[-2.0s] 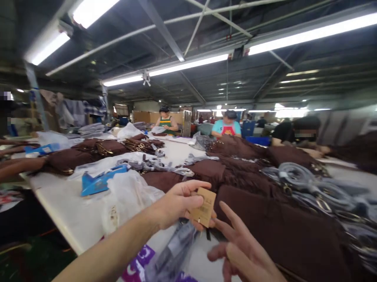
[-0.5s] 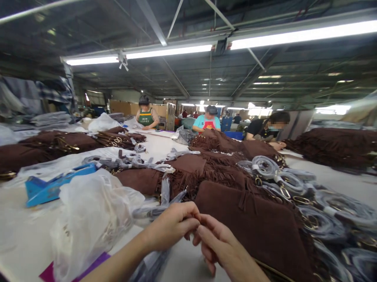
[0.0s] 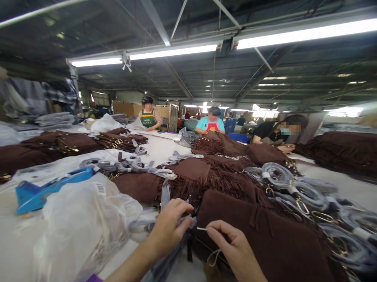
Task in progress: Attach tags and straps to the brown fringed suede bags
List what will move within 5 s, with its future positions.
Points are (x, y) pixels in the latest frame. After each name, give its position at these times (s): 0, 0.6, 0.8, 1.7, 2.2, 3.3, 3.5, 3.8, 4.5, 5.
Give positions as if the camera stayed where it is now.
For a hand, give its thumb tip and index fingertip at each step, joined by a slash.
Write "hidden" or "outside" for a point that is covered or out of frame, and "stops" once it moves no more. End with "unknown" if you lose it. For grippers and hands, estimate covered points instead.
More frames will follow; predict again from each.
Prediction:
brown cardboard hang tag: (212, 273) (213, 273) (215, 273) outside outside hidden hidden hidden hidden hidden
plastic-wrapped strap with gold clasp: (165, 262) (163, 266) (163, 266) (167, 267) (165, 275) (178, 241) (182, 244) (172, 263) outside outside
left hand: (191, 220)/(196, 216) (178, 227)/(183, 229) (178, 230)/(193, 225) (181, 230)/(182, 240) (176, 236)/(187, 232) (176, 237)/(189, 235) (174, 249)/(191, 238) (174, 234)/(180, 232) outside/(180, 260) (178, 240)/(172, 251)
right hand: (205, 228)/(206, 239) (209, 229)/(209, 240) (209, 229)/(208, 240) (205, 235)/(201, 248) (202, 236)/(200, 248) (196, 234)/(188, 234) (195, 241)/(189, 251) (190, 252)/(189, 267) (184, 266)/(183, 281) (182, 261)/(180, 265)

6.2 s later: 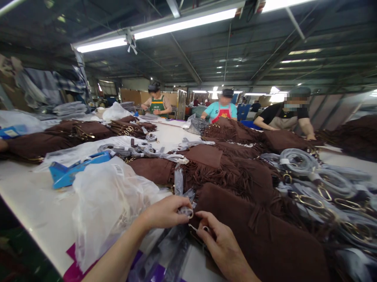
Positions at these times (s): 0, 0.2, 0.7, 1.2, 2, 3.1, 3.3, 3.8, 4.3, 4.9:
brown cardboard hang tag: hidden hidden (218, 267) (219, 268) (216, 274) hidden hidden hidden hidden (219, 279)
plastic-wrapped strap with gold clasp: (168, 247) (170, 249) (179, 258) (176, 261) (173, 268) (165, 266) (164, 266) (161, 263) (171, 263) (176, 281)
left hand: (188, 220)/(192, 217) (181, 221)/(186, 221) (178, 225)/(182, 234) (183, 227)/(182, 225) (186, 235)/(185, 225) (185, 241)/(188, 225) (184, 241)/(188, 226) (182, 228)/(185, 228) (180, 219)/(184, 212) (188, 218)/(191, 222)
right hand: (200, 228)/(193, 217) (204, 223)/(198, 229) (208, 221)/(206, 233) (205, 219)/(207, 225) (196, 237)/(191, 238) (192, 226)/(189, 228) (191, 225)/(189, 229) (190, 230)/(187, 236) (192, 239)/(188, 232) (191, 212)/(190, 221)

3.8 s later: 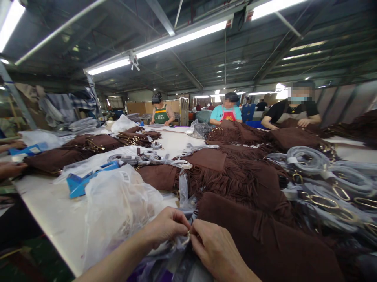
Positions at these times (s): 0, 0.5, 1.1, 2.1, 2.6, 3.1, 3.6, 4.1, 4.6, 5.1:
brown cardboard hang tag: hidden hidden outside (207, 266) (208, 265) (206, 261) (200, 259) (193, 244) (186, 230) (180, 218)
brown fringed suede bag: (262, 239) (262, 239) (262, 239) (262, 239) (262, 239) (262, 239) (262, 239) (262, 239) (274, 258) (265, 257)
plastic-wrapped strap with gold clasp: (165, 262) (174, 263) (175, 273) stops
left hand: (187, 232)/(191, 233) (185, 224)/(189, 216) (193, 222)/(196, 227) (191, 223)/(190, 233) (192, 220)/(189, 234) (191, 220)/(189, 227) (181, 214)/(179, 219) (198, 227)/(203, 237) (159, 201)/(165, 197) (205, 271)/(217, 261)
right hand: (196, 235)/(194, 241) (198, 244)/(193, 237) (195, 216)/(194, 226) (196, 224)/(195, 226) (197, 217)/(195, 222) (199, 221)/(197, 225) (214, 263)/(191, 253) (201, 229)/(199, 240) (204, 267)/(201, 243) outside

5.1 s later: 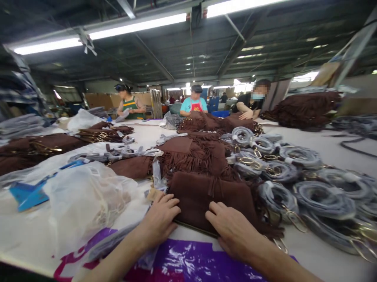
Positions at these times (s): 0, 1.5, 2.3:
brown fringed suede bag: (212, 202) (210, 193) (221, 201)
left hand: (174, 226)/(182, 217) (182, 195)/(183, 201) (189, 187)/(195, 183)
right hand: (222, 232)/(210, 225) (234, 191)/(233, 194) (211, 211)/(205, 215)

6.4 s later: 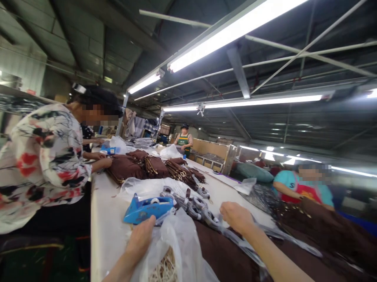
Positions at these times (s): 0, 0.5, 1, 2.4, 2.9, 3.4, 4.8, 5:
thin clear plastic tag fastener: (212, 210) outside hidden hidden hidden hidden hidden hidden
left hand: (151, 225)/(155, 228) (152, 214)/(157, 201) outside outside unknown
right hand: (222, 211)/(223, 216) outside unknown

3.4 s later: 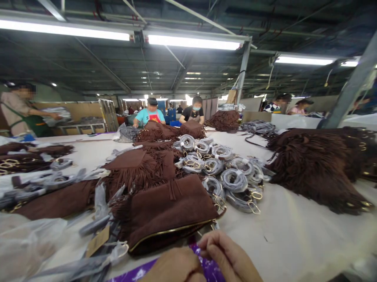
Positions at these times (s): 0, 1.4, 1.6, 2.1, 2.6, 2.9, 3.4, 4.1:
left hand: (194, 264)/(197, 271) (150, 212)/(167, 192) (149, 210)/(162, 189) (148, 213)/(162, 189) (149, 214)/(161, 191) (148, 212)/(160, 192) (149, 213)/(159, 193) (150, 209)/(159, 195)
right hand: (213, 240)/(208, 250) (199, 212)/(198, 219) (174, 230)/(172, 240) (166, 226)/(166, 235) (148, 224)/(149, 223) (153, 225)/(150, 227) (151, 226)/(148, 227) (148, 224)/(142, 226)

